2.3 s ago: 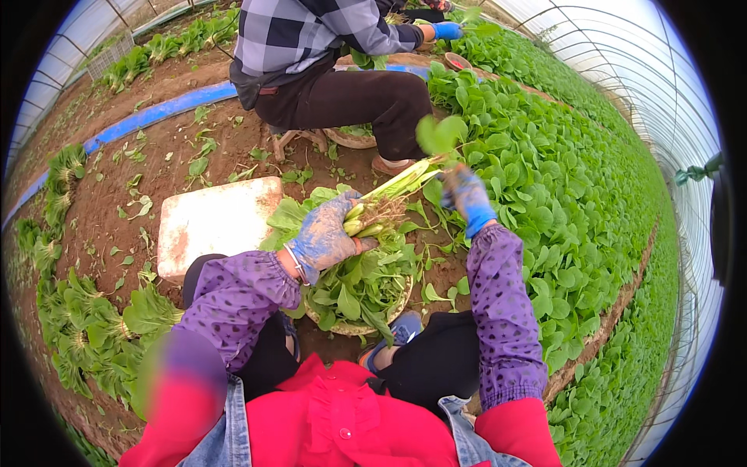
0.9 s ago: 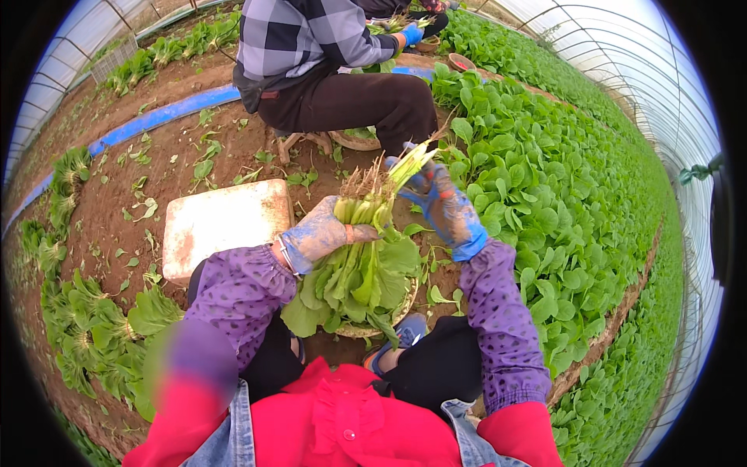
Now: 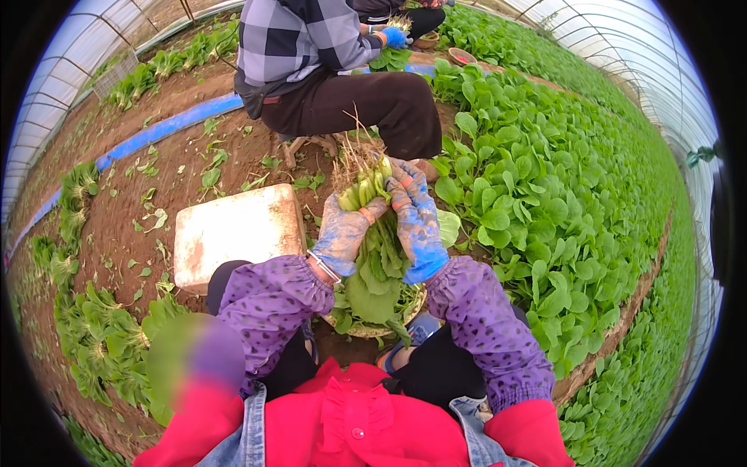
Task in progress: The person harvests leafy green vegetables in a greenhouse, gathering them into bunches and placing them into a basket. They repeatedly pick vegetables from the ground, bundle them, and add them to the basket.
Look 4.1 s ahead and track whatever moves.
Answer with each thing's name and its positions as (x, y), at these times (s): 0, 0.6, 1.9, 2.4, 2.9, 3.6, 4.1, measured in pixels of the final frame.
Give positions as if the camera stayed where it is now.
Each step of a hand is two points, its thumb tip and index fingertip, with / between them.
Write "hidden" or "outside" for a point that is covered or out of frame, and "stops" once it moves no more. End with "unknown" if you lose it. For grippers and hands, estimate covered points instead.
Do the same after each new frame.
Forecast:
bunch of leafy greens with roots: (371, 228) (375, 231) (307, 207) (323, 205) (380, 245) (372, 248) (357, 221)
left hand: (382, 201)/(381, 182) (379, 203)/(382, 182) (271, 166)/(278, 161) (297, 165)/(301, 160) (396, 222)/(399, 205) (398, 252)/(390, 220) (378, 238)/(368, 196)
right hand: (391, 186)/(389, 167) (360, 235)/(392, 157) (469, 245)/(470, 245) (473, 264)/(474, 262) (449, 178)/(439, 173) (463, 141)/(445, 133) (430, 201)/(432, 186)

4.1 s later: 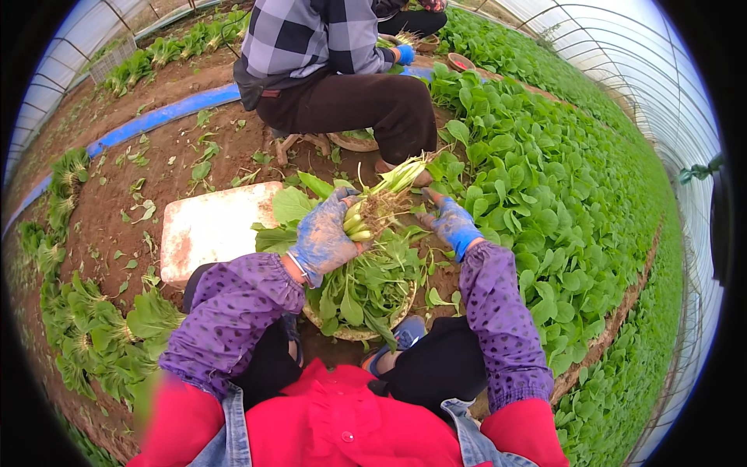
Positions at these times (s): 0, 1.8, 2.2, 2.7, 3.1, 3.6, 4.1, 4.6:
bunch of leafy greens with roots: (350, 224) (316, 215) (277, 218) (294, 221) (292, 222) (284, 218) (295, 220) (291, 222)
small green seedling: (423, 220) (423, 220) (423, 220) (423, 220) (423, 220) (437, 235) (424, 244) (416, 242)
left hand: (371, 242)/(362, 199) (287, 157)/(304, 138) (238, 162)/(249, 145) (261, 169)/(273, 152) (260, 169)/(269, 151) (265, 162)/(266, 147) (263, 166)/(280, 148) (271, 163)/(267, 153)
right hand: (423, 207)/(425, 192) (454, 206)/(450, 207) (420, 254)/(438, 249) (416, 272)/(428, 274) (428, 243)/(431, 241) (429, 250)/(427, 251) (437, 252)/(442, 253) (474, 283)/(482, 280)

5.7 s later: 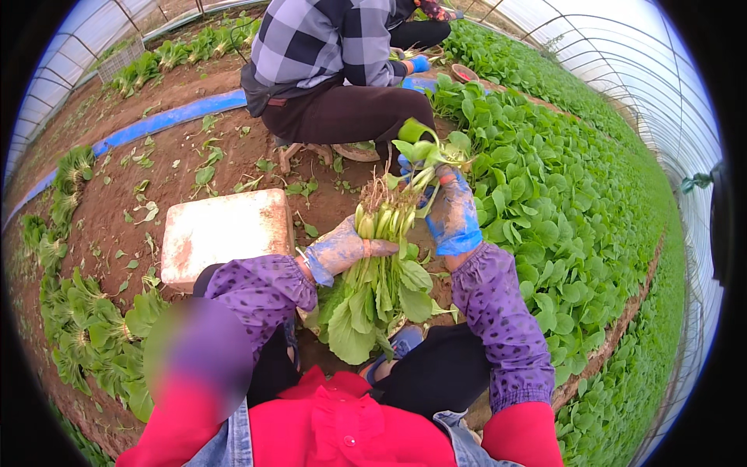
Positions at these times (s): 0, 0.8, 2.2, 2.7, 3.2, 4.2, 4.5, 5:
bunch of leafy greens with roots: (373, 266) (354, 265) (344, 257) (349, 250) (349, 239) (276, 216) (272, 230) (287, 223)
left hand: (397, 250)/(403, 224) (362, 244)/(374, 223) (342, 213)/(367, 200) (350, 206)/(354, 192) (353, 193)/(352, 181) (228, 162)/(232, 149) (226, 167)/(228, 164) (252, 163)/(252, 159)
right hand: (441, 163)/(425, 155) (437, 196)/(426, 183) (382, 220)/(381, 207) (415, 184)/(409, 174) (369, 218)/(366, 178) (435, 269)/(442, 266) (453, 237)/(456, 237) (448, 248)/(451, 247)

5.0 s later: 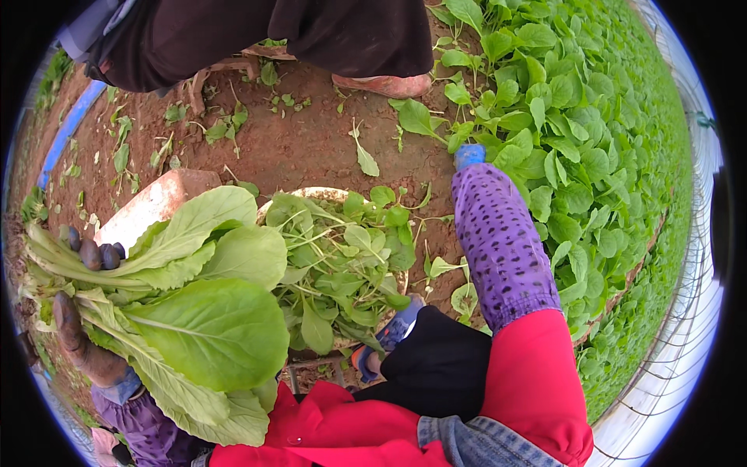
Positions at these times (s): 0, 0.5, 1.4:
bunch of leafy greens with roots: (163, 304) (226, 395) (218, 286)
left hand: (58, 299)/(76, 232) (155, 382)/(157, 276) (293, 318)/(235, 241)
right hand: (455, 159)/(459, 157) (420, 162)/(413, 159) (400, 353)/(429, 201)

